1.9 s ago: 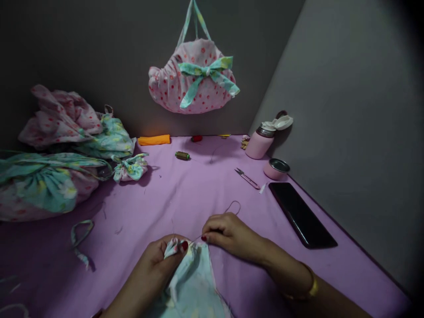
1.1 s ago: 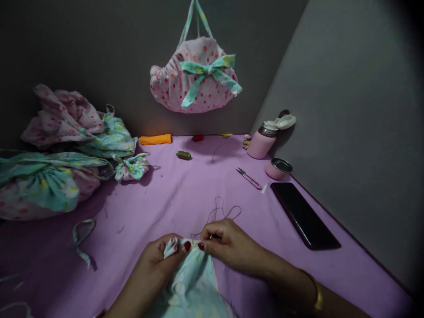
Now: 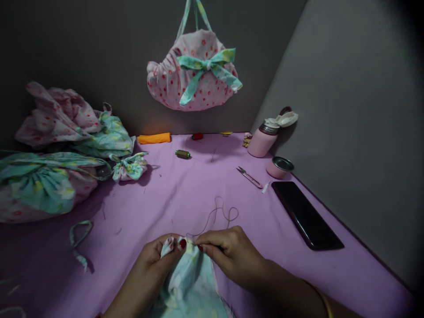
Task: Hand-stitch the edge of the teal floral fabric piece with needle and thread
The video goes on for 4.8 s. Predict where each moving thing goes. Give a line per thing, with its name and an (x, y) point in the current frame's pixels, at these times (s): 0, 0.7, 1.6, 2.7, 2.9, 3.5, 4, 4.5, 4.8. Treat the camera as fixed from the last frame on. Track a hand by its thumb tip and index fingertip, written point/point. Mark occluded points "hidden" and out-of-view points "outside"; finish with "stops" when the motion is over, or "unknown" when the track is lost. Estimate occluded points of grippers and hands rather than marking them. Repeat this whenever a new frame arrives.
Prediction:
teal floral fabric piece: (191, 279) (192, 281) (193, 284) (193, 284) (193, 285) (194, 288) stops
sewing needle with thread: (193, 241) (194, 243) (194, 245) (194, 246) (193, 245) (216, 213) (245, 183) (225, 203) (215, 201)
left hand: (191, 240)/(191, 252) (190, 243)/(186, 256) (192, 246)/(191, 256) (194, 246)/(190, 259) (194, 247)/(189, 261) (195, 249)/(185, 262) (194, 250)/(192, 258) (193, 245)/(192, 258) (193, 244)/(190, 258)
right hand: (202, 247)/(186, 246) (199, 251)/(188, 252) (195, 254)/(191, 257) (195, 255)/(192, 259) (194, 256)/(193, 257) (215, 213)/(214, 218) (252, 185)/(255, 179) (227, 202)/(226, 209) (222, 207)/(218, 200)

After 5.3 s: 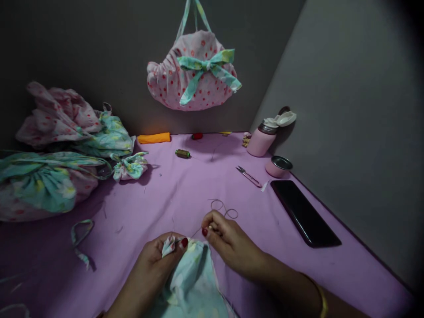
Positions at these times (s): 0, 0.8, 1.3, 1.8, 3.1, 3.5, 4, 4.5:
sewing needle with thread: (198, 231) (194, 240) (193, 241) (192, 241) (195, 244) (196, 243) (196, 242) (189, 249)
left hand: (190, 238)/(187, 253) (190, 236)/(191, 248) (190, 236)/(190, 250) (191, 239)/(191, 251) (193, 243)/(192, 255) (193, 244)/(192, 255) (194, 243)/(191, 255) (196, 251)/(182, 261)
right hand: (204, 233)/(202, 235) (200, 246)/(184, 242) (201, 246)/(183, 241) (200, 245)/(186, 240) (197, 250)/(192, 254) (198, 249)/(192, 253) (201, 248)/(195, 248) (194, 248)/(190, 255)

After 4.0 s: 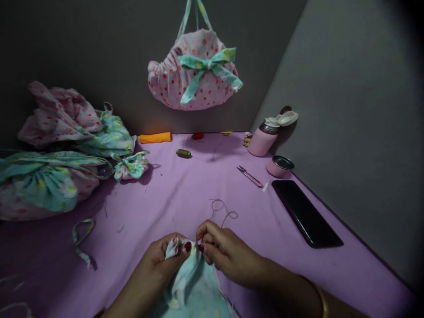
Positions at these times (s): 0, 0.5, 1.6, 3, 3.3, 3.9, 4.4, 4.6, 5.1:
sewing needle with thread: (197, 242) (190, 249) (205, 231) (193, 242) (192, 242) (192, 242) (194, 243) stops
left hand: (194, 243)/(191, 255) (196, 251)/(182, 261) (195, 242)/(195, 254) (191, 238)/(189, 252) (192, 239)/(189, 253) (191, 238)/(189, 254) (190, 249)/(193, 256) (190, 249)/(190, 258) (192, 245)/(188, 256)
right hand: (201, 248)/(195, 248) (194, 248)/(191, 255) (210, 226)/(210, 235) (204, 248)/(188, 249) (203, 248)/(187, 253) (205, 249)/(189, 256) (198, 253)/(190, 255) (199, 252)/(192, 255) (199, 251)/(194, 257)

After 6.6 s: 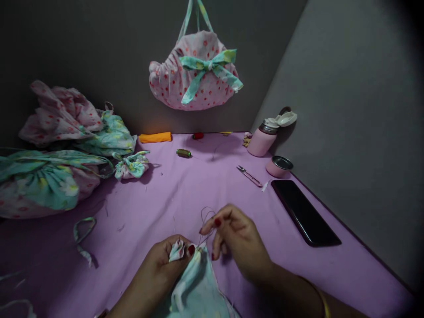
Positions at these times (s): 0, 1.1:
sewing needle with thread: (212, 222) (226, 203)
right hand: (213, 216)/(212, 225) (224, 202)/(223, 207)

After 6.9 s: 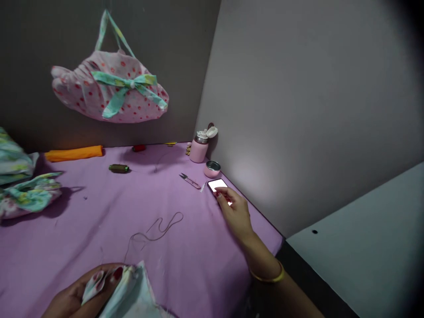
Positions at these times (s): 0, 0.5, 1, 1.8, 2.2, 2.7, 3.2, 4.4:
teal floral fabric piece: hidden (126, 297) (127, 300) (119, 305) (116, 303) (118, 303) stops
sewing needle with thread: (156, 230) (152, 224) (155, 214) (128, 260) (126, 261) stops
right hand: (219, 194)/(214, 190) (156, 226)/(151, 226) (154, 211)/(159, 209) (129, 265)/(137, 266) (135, 259)/(128, 273) (135, 261)/(119, 272) (131, 270)/(121, 272) (127, 272)/(126, 277)

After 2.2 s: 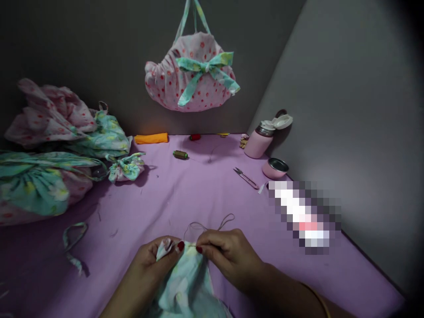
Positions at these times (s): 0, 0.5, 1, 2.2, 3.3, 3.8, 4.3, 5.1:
teal floral fabric piece: (187, 281) (186, 280) (188, 281) (189, 283) (189, 286) (189, 289) (188, 288) (188, 283)
sewing needle with thread: (193, 245) (191, 244) (190, 243) (192, 247) (193, 243) (222, 209) (314, 178) (194, 243)
left hand: (189, 242)/(186, 254) (187, 243)/(187, 251) (188, 246)/(191, 254) (189, 245)/(189, 259) (195, 251)/(188, 265) (193, 249)/(190, 265) (191, 248)/(189, 262) (187, 247)/(184, 259)
right hand: (200, 246)/(194, 256) (199, 247)/(186, 251) (195, 254)/(186, 251) (193, 255)/(192, 258) (197, 244)/(191, 245) (222, 200)/(224, 204) (332, 175)/(346, 178) (193, 250)/(195, 257)

